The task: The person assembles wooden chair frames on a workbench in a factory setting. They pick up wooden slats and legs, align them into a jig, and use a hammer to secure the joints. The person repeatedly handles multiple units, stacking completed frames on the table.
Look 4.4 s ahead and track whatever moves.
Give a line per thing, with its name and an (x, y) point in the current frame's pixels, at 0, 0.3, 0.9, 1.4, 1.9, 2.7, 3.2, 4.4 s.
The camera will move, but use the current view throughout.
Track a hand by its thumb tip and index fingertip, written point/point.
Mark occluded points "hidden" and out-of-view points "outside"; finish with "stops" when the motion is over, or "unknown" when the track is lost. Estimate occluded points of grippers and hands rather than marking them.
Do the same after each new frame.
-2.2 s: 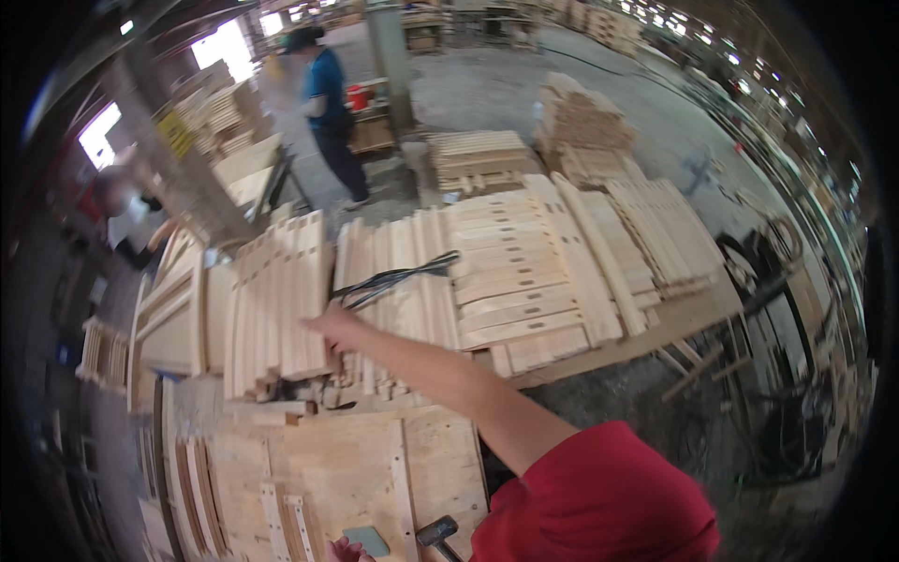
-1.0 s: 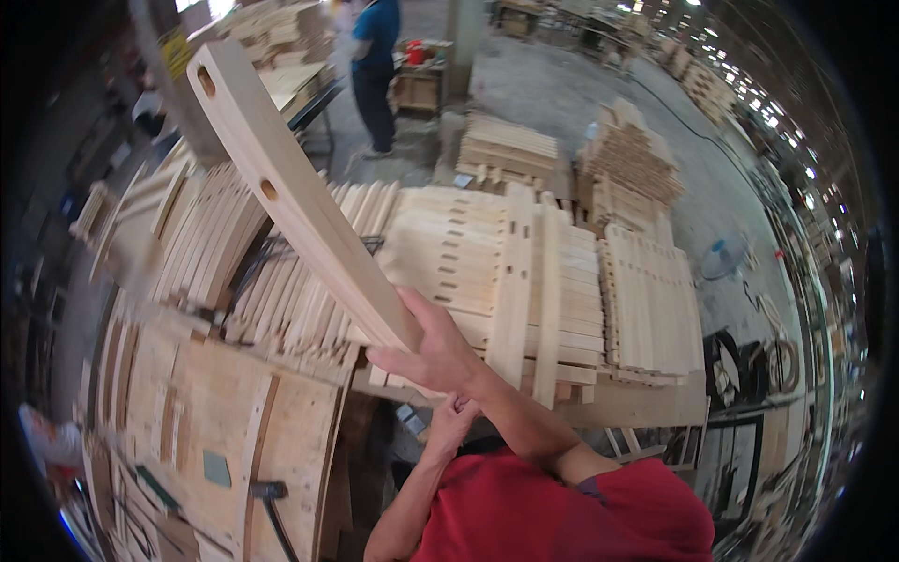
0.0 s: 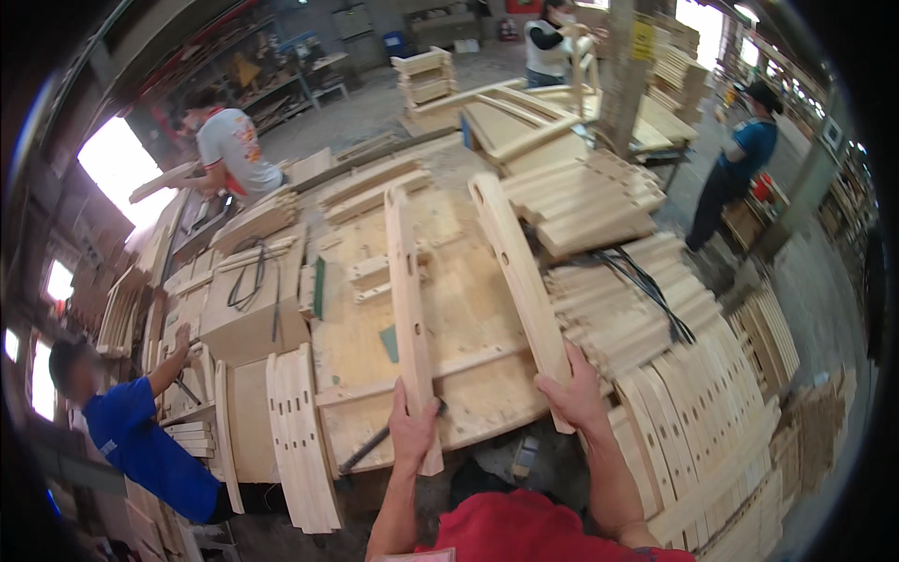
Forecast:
short wooden chair leg: (523, 288) (489, 259) (510, 254) (497, 259) stops
long curved wooden chair leg: (409, 320) (343, 299) (341, 294) (331, 303) (331, 304) (331, 304) (333, 296) (334, 296)
thin wooden stretcher: hidden hidden hidden (623, 313) (570, 327) (409, 227) (409, 264) (403, 276)
left hand: (440, 400)/(406, 376) (361, 334)/(338, 326) (349, 340)/(327, 326) (366, 318)/(344, 303) (409, 335)/(403, 319) (396, 285)/(388, 267) (347, 337)/(331, 316) (346, 338)/(332, 318)
right hand: (549, 377)/(565, 338) (500, 296)/(510, 279) (514, 298)/(531, 283) (603, 335)/(630, 326) (524, 355)/(521, 347) (439, 274)/(444, 267) (402, 281)/(393, 277) (369, 304)/(371, 301)

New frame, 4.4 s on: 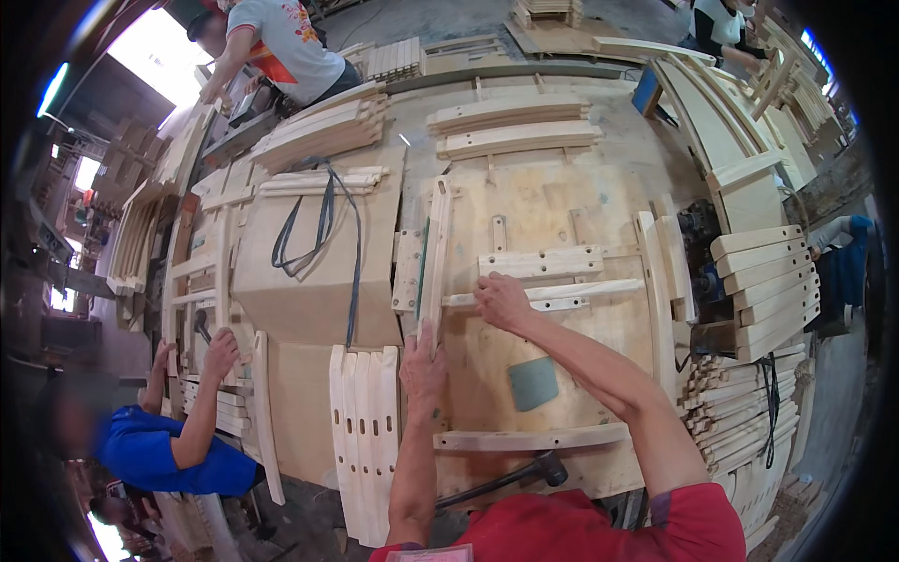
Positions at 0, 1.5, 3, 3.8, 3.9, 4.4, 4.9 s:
wide wooden cross rail: hidden (548, 207) (541, 240) stops
left hand: (441, 348)/(425, 318) (441, 357)/(426, 326) (583, 241)/(569, 218) (592, 245)/(575, 230) (618, 266)/(608, 243) (629, 298)/(623, 282) (628, 298)/(620, 282)
right hand: (480, 306)/(483, 301) (546, 223)/(537, 202) (653, 367)/(668, 344) (641, 367)/(665, 346) stops

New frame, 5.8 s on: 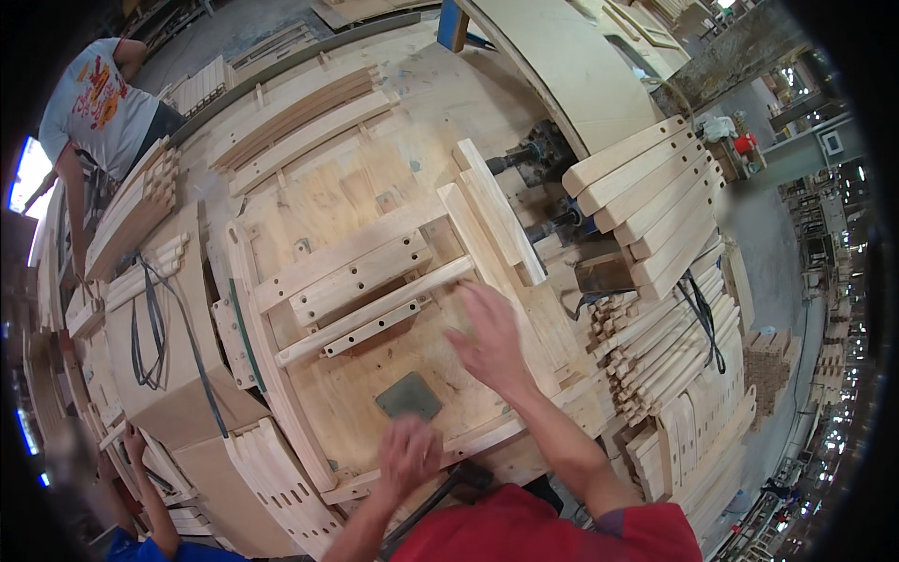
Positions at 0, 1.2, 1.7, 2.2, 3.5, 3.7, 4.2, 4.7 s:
short wooden chair leg: (492, 267) (492, 267) (492, 267) (492, 267) (709, 157) (671, 67) (586, 84) (602, 86)
long curved wooden chair leg: (270, 365) (270, 365) (270, 365) (270, 365) (341, 15) outside outside outside
thin wooden stretcher: (377, 309) (377, 309) (377, 309) (377, 309) (565, 15) outside (572, 13) (557, 25)
wide wooden cross rail: (351, 250) (354, 245) (360, 246) (342, 258) outside outside (595, 7) (584, 19)
black mallet: (452, 490) (348, 472) (50, 382) (199, 288) (444, 496) stops
left hand: (437, 434)/(431, 425) (367, 505)/(363, 493) (103, 384)/(114, 349) (211, 305)/(220, 321) (321, 410)/(287, 399) (319, 416)/(289, 404) (327, 465)/(300, 455) (330, 555)/(329, 555)
right hand: (445, 330)/(464, 289) (319, 260)/(336, 243) (323, 256)/(340, 241) (306, 266)/(314, 240) (693, 170)/(670, 157) (650, 58)/(635, 56) (582, 82)/(594, 89) (665, 230)/(668, 225)

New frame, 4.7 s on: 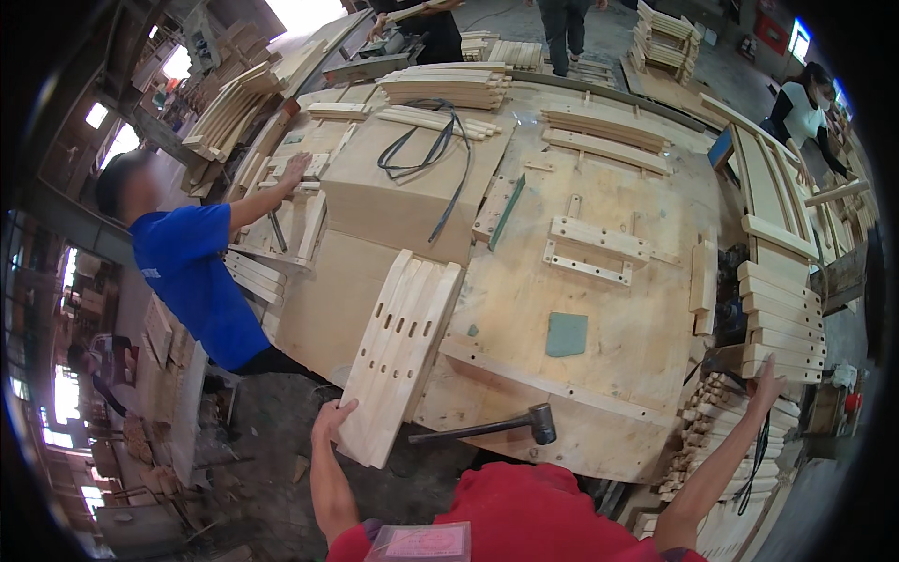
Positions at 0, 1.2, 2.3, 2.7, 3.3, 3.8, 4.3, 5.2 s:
short wooden chair leg: (782, 371) (679, 303) (685, 291) (685, 291) (685, 291) (685, 291) (681, 304) (682, 300)
long curved wooden chair leg: (368, 344) (514, 212) (501, 242) (501, 236) (499, 238) (498, 228) stops
wide wooden cross rail: hidden (629, 124) (597, 118) (623, 199) (608, 215) (629, 218) (621, 227) (615, 226)
left hand: (362, 400)/(353, 403) (514, 266)/(494, 237) (489, 310)/(467, 284) (490, 298)/(472, 270) (490, 300)/(471, 272) (602, 223)/(599, 198) (603, 221)/(595, 214) (595, 218)/(589, 204)
right hand: (772, 355)/(775, 361) (658, 345)/(675, 345) (612, 127)/(604, 115) (625, 220)/(619, 198) (598, 235)/(596, 211) (609, 235)/(622, 214) (661, 349)/(684, 334) (676, 361)/(696, 353)

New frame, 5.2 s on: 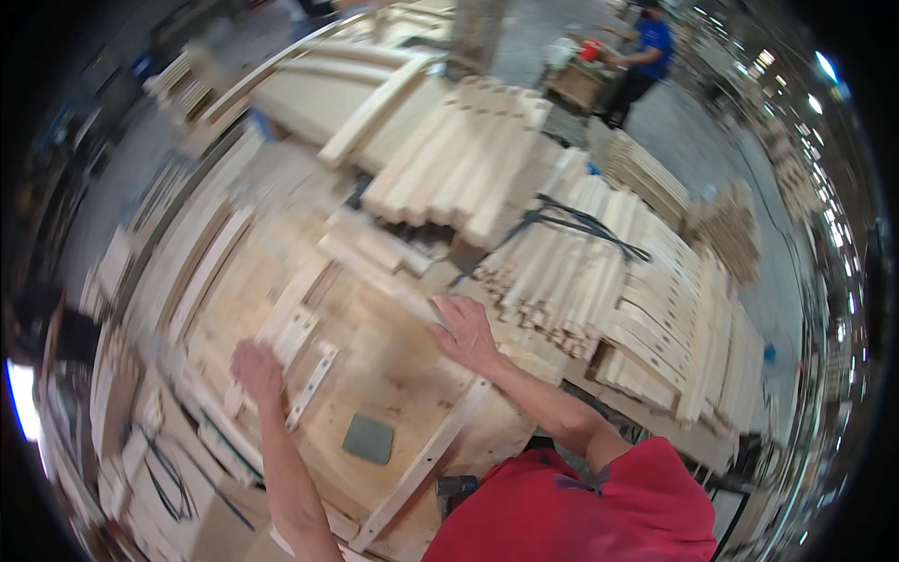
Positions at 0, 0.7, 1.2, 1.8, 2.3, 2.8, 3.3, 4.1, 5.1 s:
short wooden chair leg: (386, 285) (408, 287) (408, 287) (408, 287) (408, 287) (408, 287) (408, 287) (408, 287) (394, 289)
long curved wooden chair leg: (239, 436) (239, 436) (239, 436) (273, 448) (264, 452) (258, 451) (248, 434) (242, 445) (219, 469)
thin wooden stretcher: hidden (636, 284) (485, 354) (332, 408) (302, 377) (306, 372) stops
left hand: (266, 338)/(252, 334) (358, 451)/(328, 442) (373, 471)/(356, 460) (352, 498)/(341, 491) (340, 495)/(329, 490) (306, 441)/(287, 433) (299, 471)/(276, 475) (302, 474)/(275, 476) (371, 301)/(362, 298)
right hand: (449, 319)/(452, 290) (603, 303)/(605, 302) (521, 413)/(517, 389) (377, 381)/(370, 363) (326, 356)/(332, 343) (319, 361)/(315, 347) (289, 425)/(279, 421) (288, 428)/(276, 416) (420, 327)/(428, 296)

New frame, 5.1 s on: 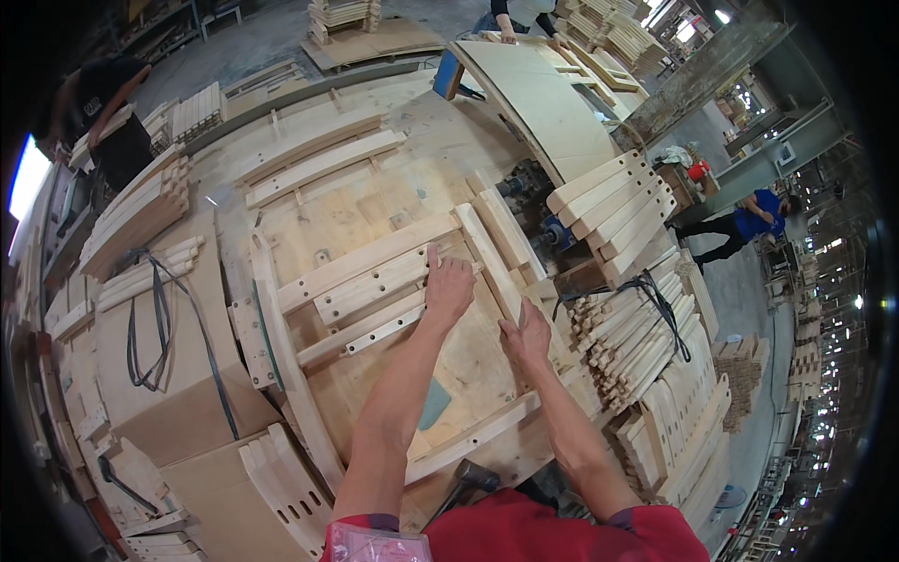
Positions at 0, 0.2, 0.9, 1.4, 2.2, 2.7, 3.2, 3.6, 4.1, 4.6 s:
black mallet: (466, 483) (466, 483) (466, 483) (466, 483) (466, 483) (466, 483) (465, 487) (310, 419) (58, 431) (360, 445)
wide wooden cross rail: (368, 257) (368, 257) (366, 257) (361, 263) (364, 261) (364, 259) (363, 263) (368, 260) (371, 259) (351, 264)
left hand: (472, 278)/(465, 271) (473, 278)/(464, 269) (404, 245)/(374, 242) (388, 249)/(368, 252) (412, 421)/(401, 415) (467, 494)/(449, 485) (457, 500)/(450, 488) (349, 446)/(344, 428) (169, 429)/(183, 386) (361, 480)/(371, 496)
right hand: (502, 321)/(521, 298) (501, 321)/(521, 302) (504, 324)/(524, 303) (479, 321)/(501, 296) (366, 251)/(376, 241) (357, 257)/(365, 244) (354, 258)/(361, 246) (357, 258)/(367, 246) (356, 256)/(365, 244) (446, 304)/(469, 266)

